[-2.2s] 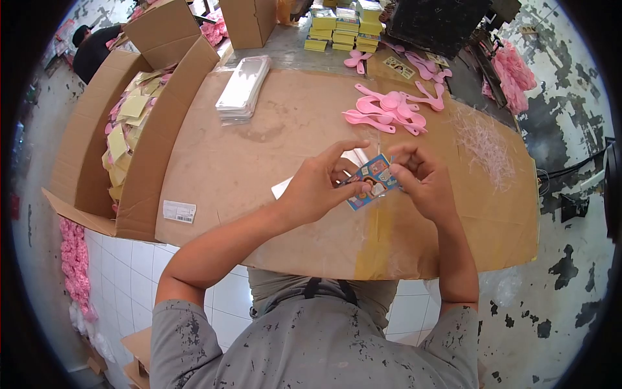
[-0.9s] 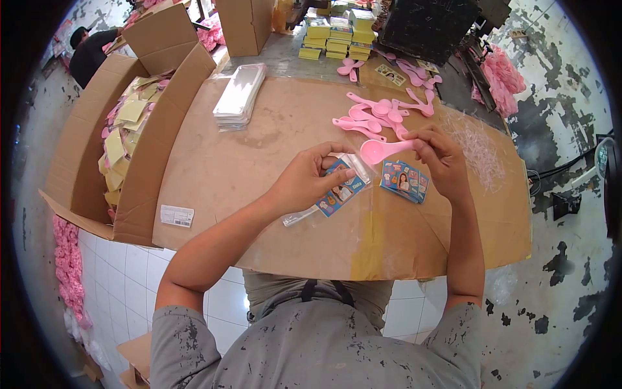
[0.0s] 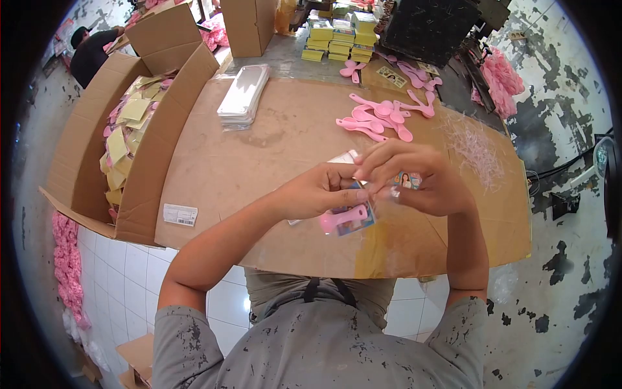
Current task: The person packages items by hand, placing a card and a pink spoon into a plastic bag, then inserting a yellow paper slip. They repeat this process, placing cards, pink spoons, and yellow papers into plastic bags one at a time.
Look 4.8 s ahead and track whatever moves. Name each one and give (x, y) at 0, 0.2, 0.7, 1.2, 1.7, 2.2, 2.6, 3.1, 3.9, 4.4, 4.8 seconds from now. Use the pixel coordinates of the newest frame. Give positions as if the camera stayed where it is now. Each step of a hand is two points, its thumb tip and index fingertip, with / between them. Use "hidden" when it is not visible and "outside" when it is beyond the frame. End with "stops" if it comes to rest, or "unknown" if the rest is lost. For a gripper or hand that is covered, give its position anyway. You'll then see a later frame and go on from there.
blue picture card with yellow back: (354, 214) (375, 186) (356, 212) (352, 221) (351, 226) (357, 205) (365, 188) (367, 195) (368, 189) (300, 82) hidden
clear plastic bag: (349, 216) (374, 187) (355, 214) (351, 222) (351, 226) (357, 205) (365, 191) (367, 197) (368, 193) (307, 90) hidden
pink plastic spoon: (341, 218) (370, 191) (345, 236) (337, 242) (333, 243) (352, 232) (363, 213) (364, 220) (363, 216) (331, 114) hidden
left hand: (364, 191)/(376, 175) (348, 185)/(371, 142) (361, 180)/(368, 154) (363, 194)/(373, 171) (362, 199)/(372, 174) (358, 174)/(365, 153) (357, 165)/(365, 157) (357, 174)/(366, 166) (356, 173)/(365, 161) (286, 102)/(296, 95) (338, 168)/(331, 151)
right hand: (383, 189)/(377, 186) (387, 174)/(382, 167) (381, 154)/(382, 144) (399, 153)/(403, 141) (387, 164)/(393, 154) (484, 149)/(489, 133) (381, 176)/(375, 162) (388, 172)/(383, 165) (385, 183)/(378, 162) (417, 150)/(414, 132) (414, 177)/(415, 164)

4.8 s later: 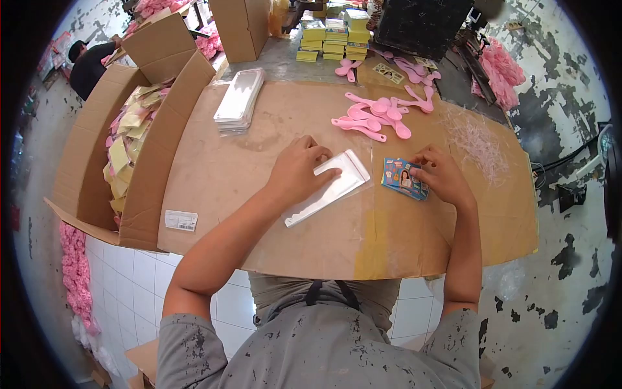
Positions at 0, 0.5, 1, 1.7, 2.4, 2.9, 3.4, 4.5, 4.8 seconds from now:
blue picture card with yellow back: (404, 177) (383, 170) (380, 167) (358, 172) (335, 185) (337, 187) (341, 190) (359, 190) (345, 209)
clear plastic bag: (324, 187) (322, 183) (316, 182) (340, 189) (328, 192) (331, 193) (333, 196) (349, 190) (337, 210)
pink plastic spoon: hidden hidden hidden hidden (384, 125) (384, 106) (373, 140) (349, 176) hidden
left hand: (334, 168)/(326, 152) (327, 163)/(325, 156) (336, 156)/(337, 153) (350, 176)/(354, 161) (344, 167)/(349, 163) (346, 166)/(351, 160) (351, 166)/(358, 156) (351, 183)/(360, 147) (348, 176)/(355, 143)
right hand: (413, 174)/(414, 161) (394, 172)/(390, 162) (391, 164)/(385, 152) (377, 167)/(377, 155) (389, 125)/(388, 122) (388, 119)/(394, 103) (373, 140)/(380, 95) (373, 155)/(373, 148) (364, 147)/(360, 134)

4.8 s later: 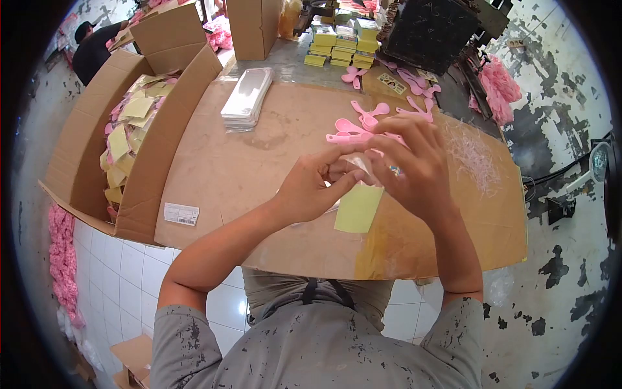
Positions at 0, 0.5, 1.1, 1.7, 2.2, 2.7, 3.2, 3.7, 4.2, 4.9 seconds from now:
blue picture card with yellow back: (358, 208) (351, 206) (360, 196) (364, 188) (367, 193) (367, 189) (242, 99) hidden hidden hidden
clear plastic bag: (358, 207) (351, 206) (360, 196) (364, 189) (367, 194) (367, 189) (251, 107) hidden hidden hidden
left hand: (359, 178)/(367, 148) (358, 181)/(369, 154) (358, 167)/(367, 151) (357, 166)/(367, 160) (351, 166)/(363, 158) (354, 162)/(363, 153) (211, 102)/(227, 99) (305, 146)/(305, 123) (340, 179)/(336, 161) (331, 171)/(330, 162)
right hand: (378, 151)/(376, 139) (419, 145)/(417, 144) (397, 175)/(393, 154) (388, 168)/(383, 162) (394, 172)/(385, 166) (382, 186)/(378, 157) (378, 327)/(367, 321) (392, 224)/(400, 212) (391, 280)/(396, 265) (423, 187)/(428, 175)

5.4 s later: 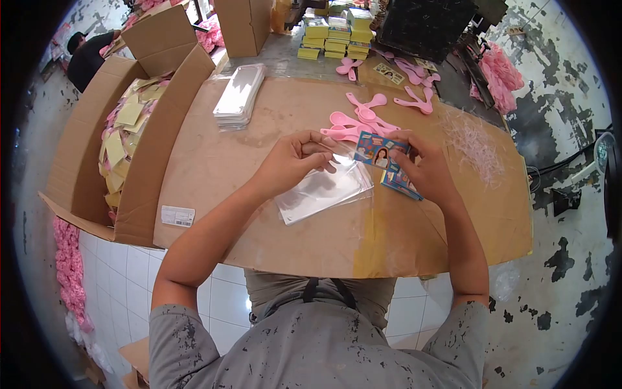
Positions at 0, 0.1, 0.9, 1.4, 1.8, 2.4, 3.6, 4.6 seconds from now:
blue picture card with yellow back: (380, 152) (374, 142) (339, 174) (324, 176) (330, 186) (327, 192) (345, 186) (335, 209)
clear plastic bag: (316, 181) (316, 178) (330, 184) (321, 182) (328, 190) (326, 195) (345, 179) (333, 211)
pink plastic spoon: (345, 132) (345, 132) (345, 132) (345, 130) (356, 137) (355, 141) (341, 165) (321, 230)
left hand: (330, 156)/(334, 149) (333, 156)/(336, 149) (341, 169)/(349, 155) (333, 156)/(337, 145) (339, 165)/(345, 159) (340, 163)/(349, 157) (334, 170)/(349, 142) (345, 181)/(350, 146)
right hand: (393, 153)/(390, 137) (387, 145)/(383, 127) (362, 163)/(360, 158) (354, 133)/(349, 121) (359, 137)/(366, 97) (365, 133)/(374, 103) (372, 162)/(368, 149) (356, 155)/(352, 142)

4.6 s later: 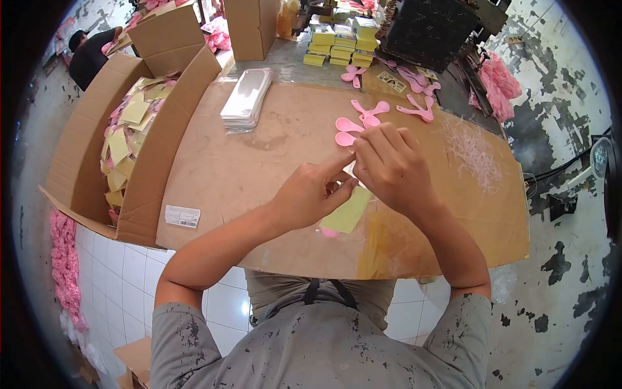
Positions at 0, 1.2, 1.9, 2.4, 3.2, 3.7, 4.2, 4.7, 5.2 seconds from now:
blue picture card with yellow back: (346, 210) (358, 183) (362, 187) (345, 142) (139, 110) hidden hidden hidden hidden
clear plastic bag: (344, 212) (357, 185) (361, 190) (347, 149) (132, 118) stops
pink plastic spoon: (331, 230) (352, 206) (357, 215) (355, 178) (129, 124) stops
blue picture card with yellow back: (403, 186) (403, 186) (403, 186) (403, 186) (412, 177) (390, 165) (372, 181) (353, 176) (334, 187)
left hand: (353, 183)/(359, 150) (347, 165)/(356, 152) (348, 167)/(358, 160) (334, 149)/(339, 138) (337, 169)/(332, 162) (348, 162)/(346, 143) (352, 181)/(357, 156) (352, 177)/(356, 152) (347, 170)/(353, 155)
right hand: (364, 160)/(362, 147) (378, 166)/(374, 158) (381, 170)/(375, 157) (395, 155)/(389, 137) (418, 177)/(416, 165) (391, 165)/(388, 149) (369, 174)/(361, 153) (367, 170)/(366, 148) (400, 142)/(399, 136)

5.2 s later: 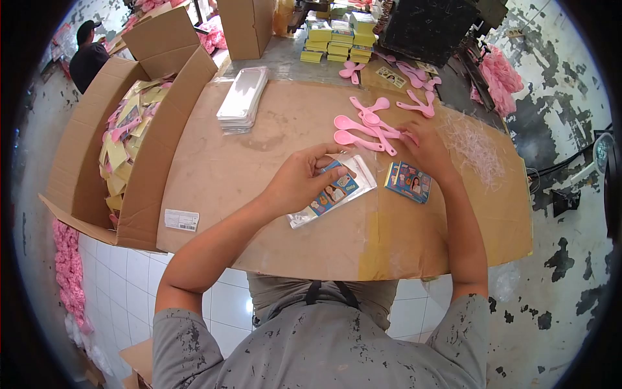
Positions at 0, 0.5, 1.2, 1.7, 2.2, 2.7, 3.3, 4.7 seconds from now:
blue picture card with yellow back: (331, 189) (332, 187) (333, 197) (334, 198) (336, 201) (352, 205) (332, 203) (339, 202)
clear plastic bag: (328, 193) (327, 192) (334, 199) (336, 200) (339, 199) (354, 201) (338, 199) (341, 202)
pink plastic spoon: (400, 134) (405, 129) (368, 149) (371, 149) (356, 172) (350, 204) (325, 221) (331, 222)
left hand: (345, 171)/(351, 154) (342, 163)/(347, 154) (352, 179)/(359, 160) (350, 174)/(357, 163) (350, 173)/(359, 162) (346, 178)/(361, 143) (345, 169)/(351, 147) (346, 175)/(352, 146)
right hand: (401, 139)/(399, 133) (407, 140)/(401, 127) (369, 134)/(372, 108) (379, 135)/(392, 109) (372, 154)/(378, 129) (371, 179)/(363, 174) (372, 145)/(371, 132) (464, 126)/(460, 120)

